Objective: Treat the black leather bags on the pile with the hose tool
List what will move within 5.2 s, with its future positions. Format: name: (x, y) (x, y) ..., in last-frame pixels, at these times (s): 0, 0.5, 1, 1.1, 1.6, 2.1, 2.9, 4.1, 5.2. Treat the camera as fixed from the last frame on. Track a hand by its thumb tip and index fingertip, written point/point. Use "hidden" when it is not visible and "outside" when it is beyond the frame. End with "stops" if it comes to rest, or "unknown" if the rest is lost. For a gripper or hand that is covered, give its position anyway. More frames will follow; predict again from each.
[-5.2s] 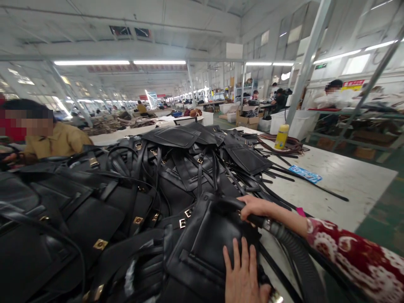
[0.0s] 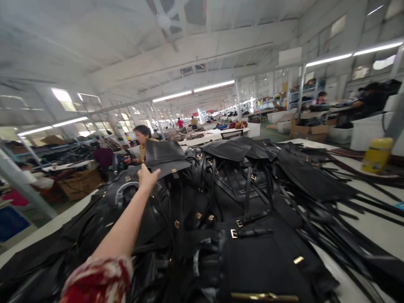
black hose tool with nozzle: hidden outside (330, 271) (318, 256) (326, 264) (260, 266) outside outside outside

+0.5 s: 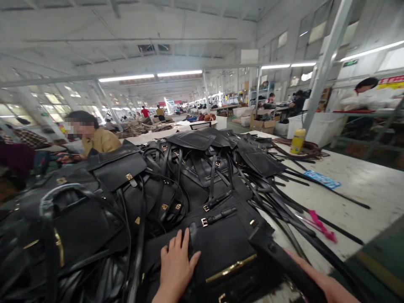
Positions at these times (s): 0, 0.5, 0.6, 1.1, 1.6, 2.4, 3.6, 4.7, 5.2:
black hose tool with nozzle: (294, 269) (264, 226) (258, 218) (262, 222) (217, 238) outside (298, 280) (246, 289) (219, 278)
left hand: (194, 251)/(188, 231) (197, 268)/(200, 248) (197, 268)/(200, 248) (196, 272)/(201, 254) (198, 275)/(201, 260) (197, 251)/(196, 239) (250, 281)/(248, 259) outside/(228, 284) outside/(227, 286)
right hand: (304, 300)/(280, 250) (262, 231)/(247, 206) (256, 223)/(244, 201) (263, 230)/(244, 206) (214, 251)/(196, 225) outside/(214, 290) (302, 298)/(276, 246) outside/(225, 256) (219, 295)/(195, 258)

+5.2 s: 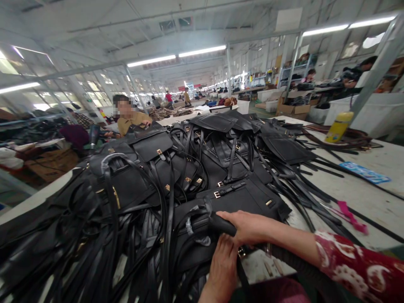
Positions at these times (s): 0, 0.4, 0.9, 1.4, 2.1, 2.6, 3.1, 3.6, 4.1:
black hose tool with nozzle: (235, 231) (238, 225) (253, 229) (271, 232) (232, 229) (247, 239) (255, 293) (262, 286) outside
left hand: (231, 256)/(240, 243) (231, 256)/(240, 245) (207, 231)/(208, 226) (207, 225)/(204, 221) (208, 245)/(210, 242) (208, 247)/(209, 244) (205, 242)/(207, 240) (200, 257)/(209, 244) (216, 257)/(219, 259)
right hand: (235, 242)/(215, 215) (236, 234)/(220, 203) (252, 241)/(238, 206) (274, 249)/(256, 210) (235, 243)/(214, 221) (245, 248)/(232, 213) outside/(232, 263) outside/(246, 252) outside/(259, 277)

